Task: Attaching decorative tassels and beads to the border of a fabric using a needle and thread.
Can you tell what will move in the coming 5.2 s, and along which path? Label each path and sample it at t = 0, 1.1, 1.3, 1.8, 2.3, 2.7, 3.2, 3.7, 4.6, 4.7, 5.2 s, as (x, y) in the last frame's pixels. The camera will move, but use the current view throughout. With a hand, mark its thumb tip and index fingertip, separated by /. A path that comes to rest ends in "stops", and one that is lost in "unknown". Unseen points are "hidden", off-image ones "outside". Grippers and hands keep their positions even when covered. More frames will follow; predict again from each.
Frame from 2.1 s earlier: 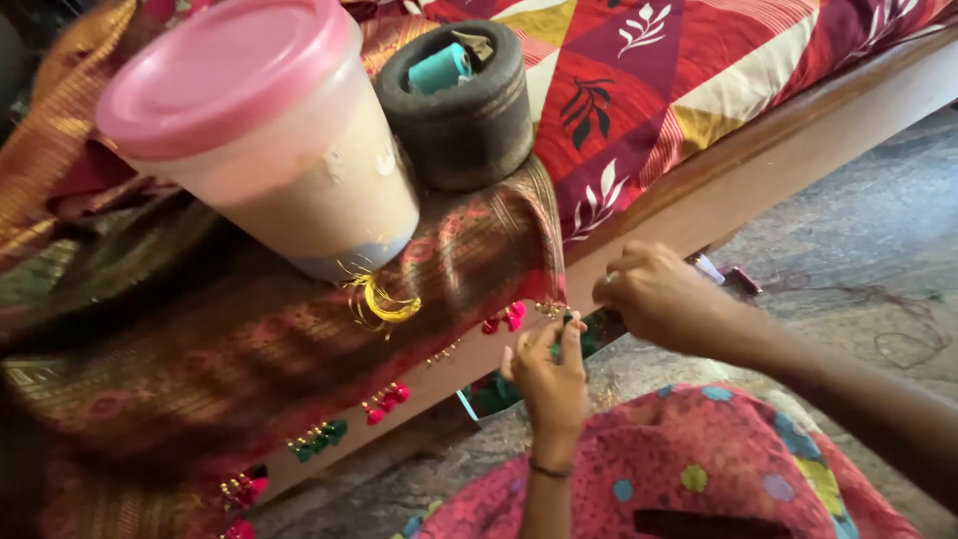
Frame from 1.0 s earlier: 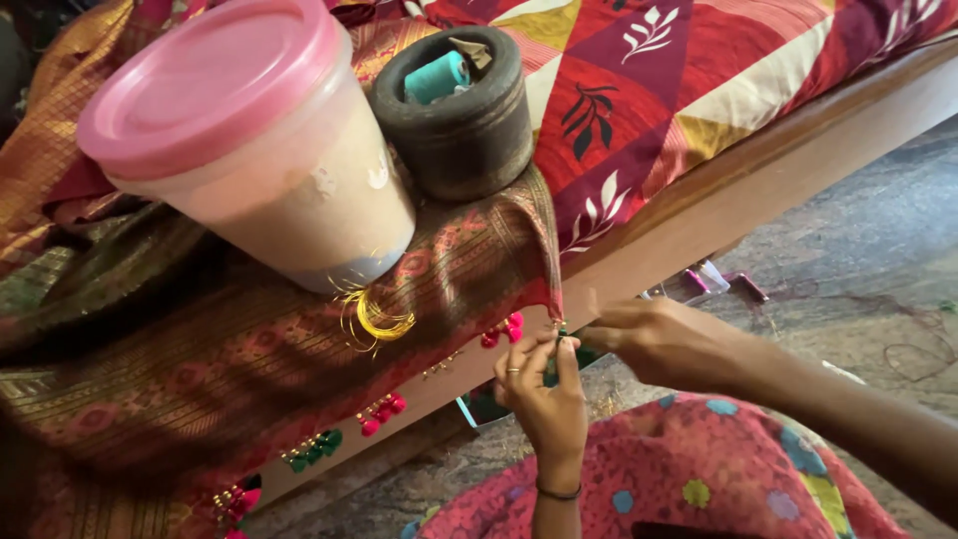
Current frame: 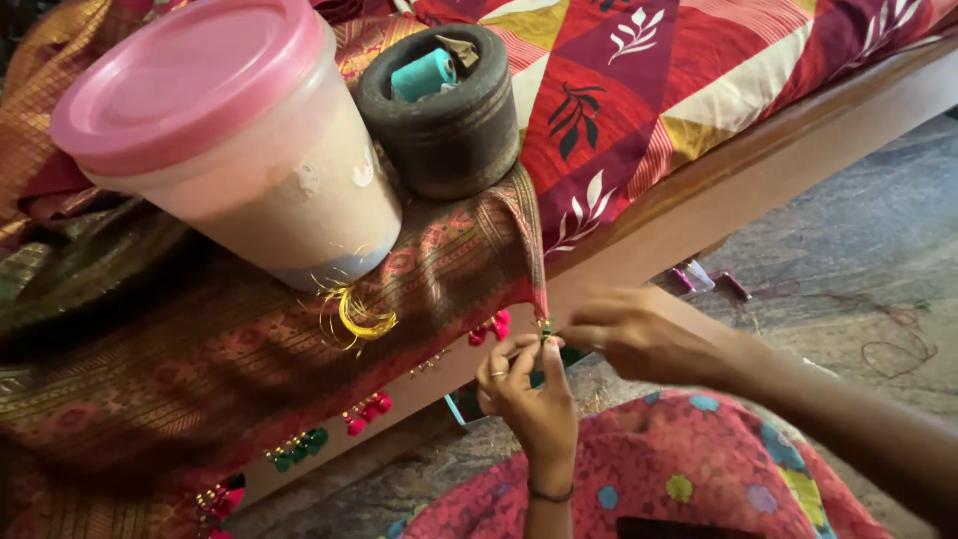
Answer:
green silk thread bundle: (549, 340) (567, 370) (595, 383) (568, 370) (600, 386) (580, 405) (612, 381) (581, 367) (604, 379) (600, 377) (588, 358)
left hand: (554, 344)/(550, 346) (588, 343)/(588, 350) (585, 349)/(586, 357) (589, 358)/(563, 350) (570, 350)/(568, 346) (575, 352)/(577, 347) (587, 346)/(580, 338) (552, 324)/(550, 328) (570, 325)/(564, 320) (570, 327)/(559, 321) (569, 328)/(567, 325)
right hand: (590, 344)/(561, 335) (630, 348)/(616, 338) (603, 347)/(601, 344) (592, 331)/(586, 334) (598, 352)/(596, 347) (596, 355)/(599, 357) (599, 339)/(592, 324) (611, 336)/(615, 338) (587, 319)/(591, 317) (586, 320)/(580, 313) (587, 339)/(584, 326)

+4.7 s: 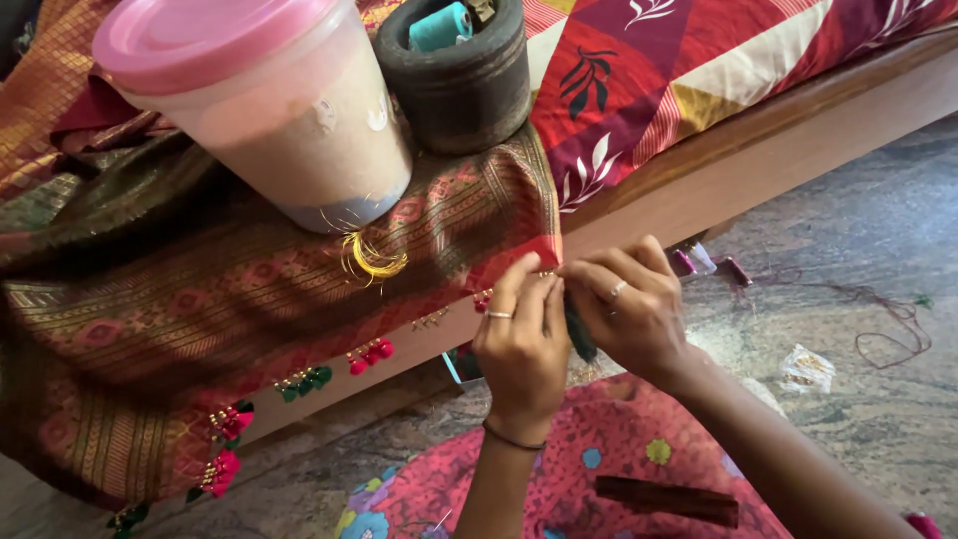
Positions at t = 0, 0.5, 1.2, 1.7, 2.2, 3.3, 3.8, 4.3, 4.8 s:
green silk thread bundle: (581, 329) (574, 317) (578, 317) (548, 305) (548, 308) (555, 321) (524, 299) (536, 293) (570, 257)
black-handled scissors: hidden hidden hidden hidden outside (726, 450) (660, 412) (663, 401) (711, 380)
left hand: (556, 281)/(547, 275) (557, 286)/(556, 284) (552, 280)/(565, 305) (478, 290)/(496, 299) (569, 294)/(535, 305) (499, 302)/(505, 301) (500, 306)/(502, 307) (515, 299)/(517, 303) (558, 272)/(558, 255)
right hand: (572, 278)/(567, 270) (574, 299)/(573, 288) (595, 259)/(591, 263) (662, 244)/(661, 245) outside (748, 506)/(757, 486) (679, 448)/(692, 457) (677, 432)/(698, 450) (738, 421)/(759, 439)

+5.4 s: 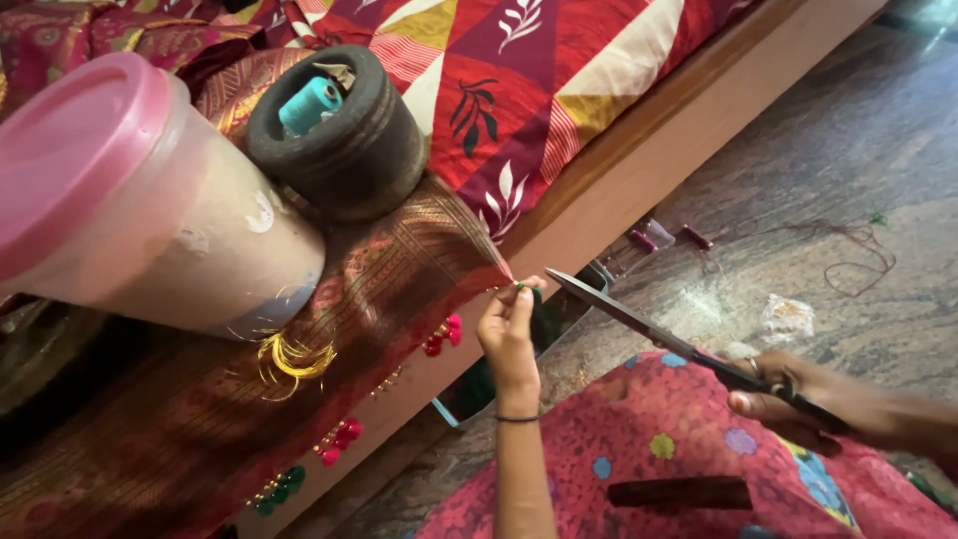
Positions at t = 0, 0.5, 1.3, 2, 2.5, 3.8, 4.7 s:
green silk thread bundle: (536, 317) (541, 362) (531, 374) (545, 371) (536, 373) (643, 398) (643, 425)
black-handled scissors: (711, 362) (720, 308) (657, 317) (669, 322) outside hidden hidden
left hand: (524, 293)/(531, 283) (518, 326)/(536, 326) (518, 343)/(539, 340) (525, 334)/(546, 336) (512, 346)/(530, 339) (514, 339)/(510, 333) (517, 310)/(522, 300)
right hand: (733, 401)/(765, 410) (755, 365)/(791, 347) (710, 384)/(710, 316) (722, 393)/(743, 334) outside (675, 423)/(683, 403) (697, 396)/(678, 405)

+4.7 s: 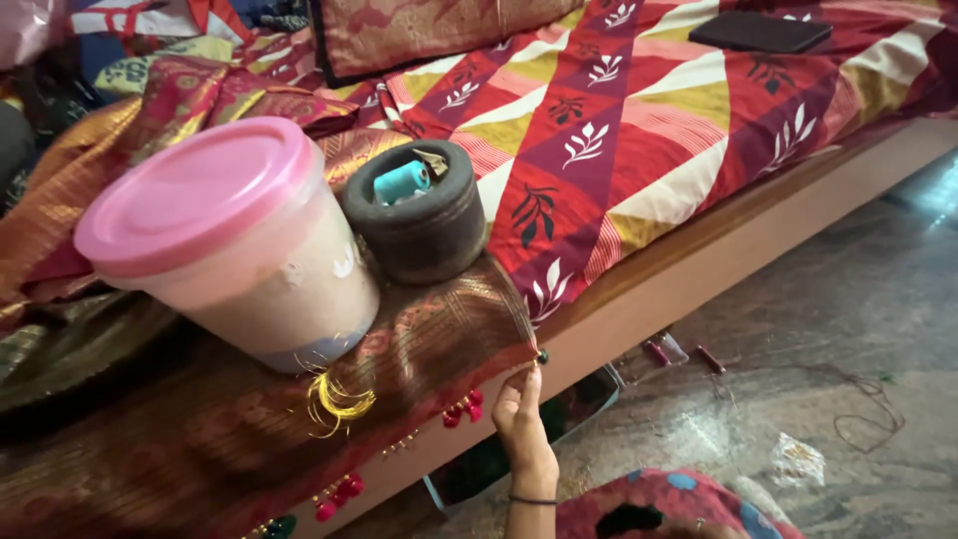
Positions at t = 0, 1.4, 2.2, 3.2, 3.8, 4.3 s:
green silk thread bundle: (629, 520) (531, 413) (570, 438) (553, 399) (542, 353) (538, 348)
left hand: (532, 372)/(537, 364) (531, 401)/(532, 402) (545, 400)/(540, 402) (529, 393)/(541, 360) (537, 372)/(559, 383) (538, 380)/(555, 387)
right hand: (688, 500)/(667, 506) (555, 394)/(550, 391) (554, 393)/(541, 376) (529, 352)/(515, 347) (528, 310)/(516, 309) (528, 205)/(519, 202)

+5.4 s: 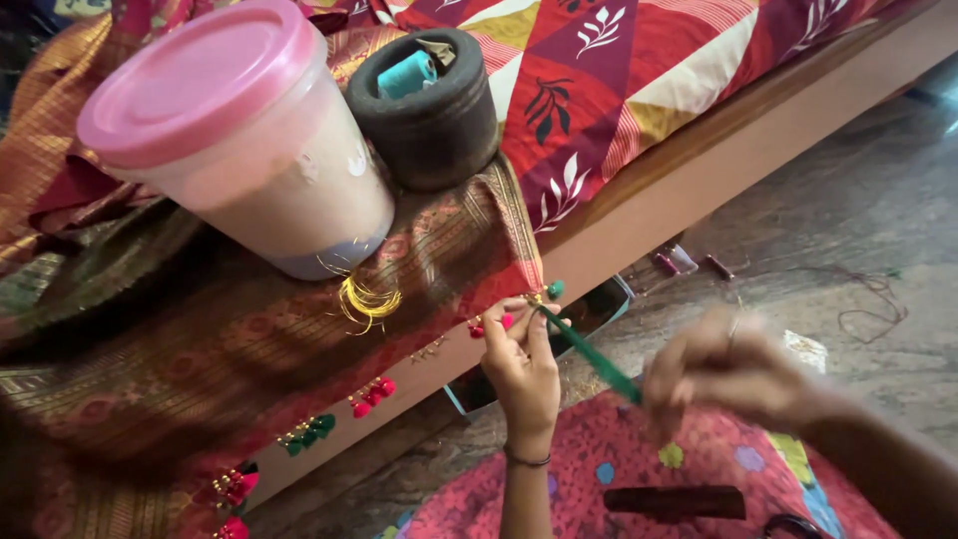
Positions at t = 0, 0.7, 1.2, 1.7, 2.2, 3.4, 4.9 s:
green silk thread bundle: (596, 359) (564, 339) (568, 322) (604, 345) (582, 341) (566, 350) (575, 347)
dark brown comb: (674, 502) (674, 502) (674, 502) (674, 502) (674, 502) (674, 502) (649, 330)
left hand: (539, 314)/(526, 300) (553, 329)/(542, 326) (542, 307)/(567, 304) (556, 313)/(570, 307) (566, 309)/(580, 299) (557, 308)/(570, 299) (552, 312)/(563, 307)
right hand: (676, 393)/(674, 403) (572, 307)/(559, 319) (573, 336)/(558, 343) (622, 349)/(598, 365) (596, 376)/(596, 395) (627, 403)/(626, 389) (629, 316)/(616, 307)

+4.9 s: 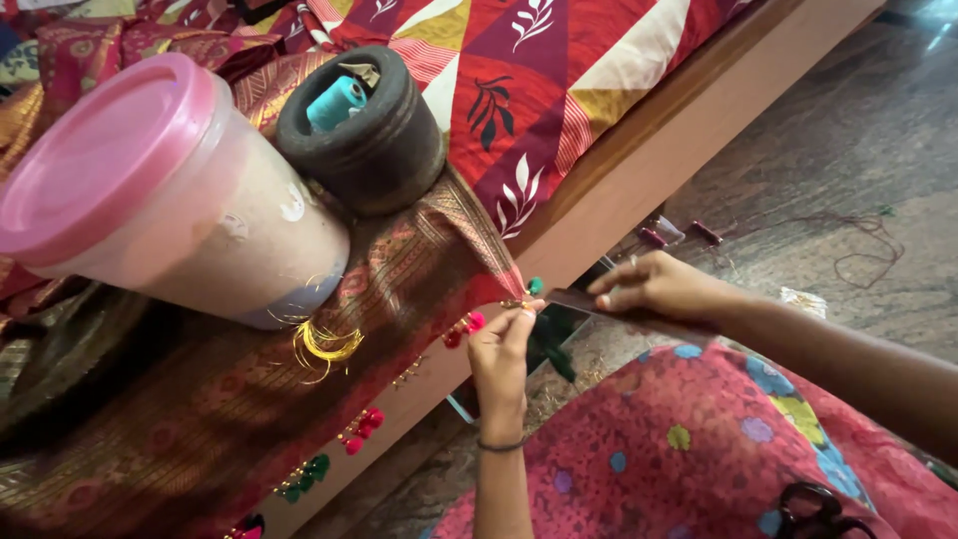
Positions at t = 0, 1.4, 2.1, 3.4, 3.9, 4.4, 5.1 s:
green silk thread bundle: (554, 344) (576, 356) (562, 366) hidden (516, 316) (540, 347) (534, 362)
dark brown comb: (629, 314) (606, 479) stops
left hand: (524, 312)/(536, 304) (520, 344)/(512, 324) (533, 325)/(544, 326) (521, 322)/(529, 321) (520, 319)/(527, 316) (525, 319)/(534, 316) (520, 324)/(527, 323)
right hand: (605, 303)/(592, 295) (549, 329)/(539, 338) (559, 313)/(548, 297) (418, 429)/(412, 414) unknown

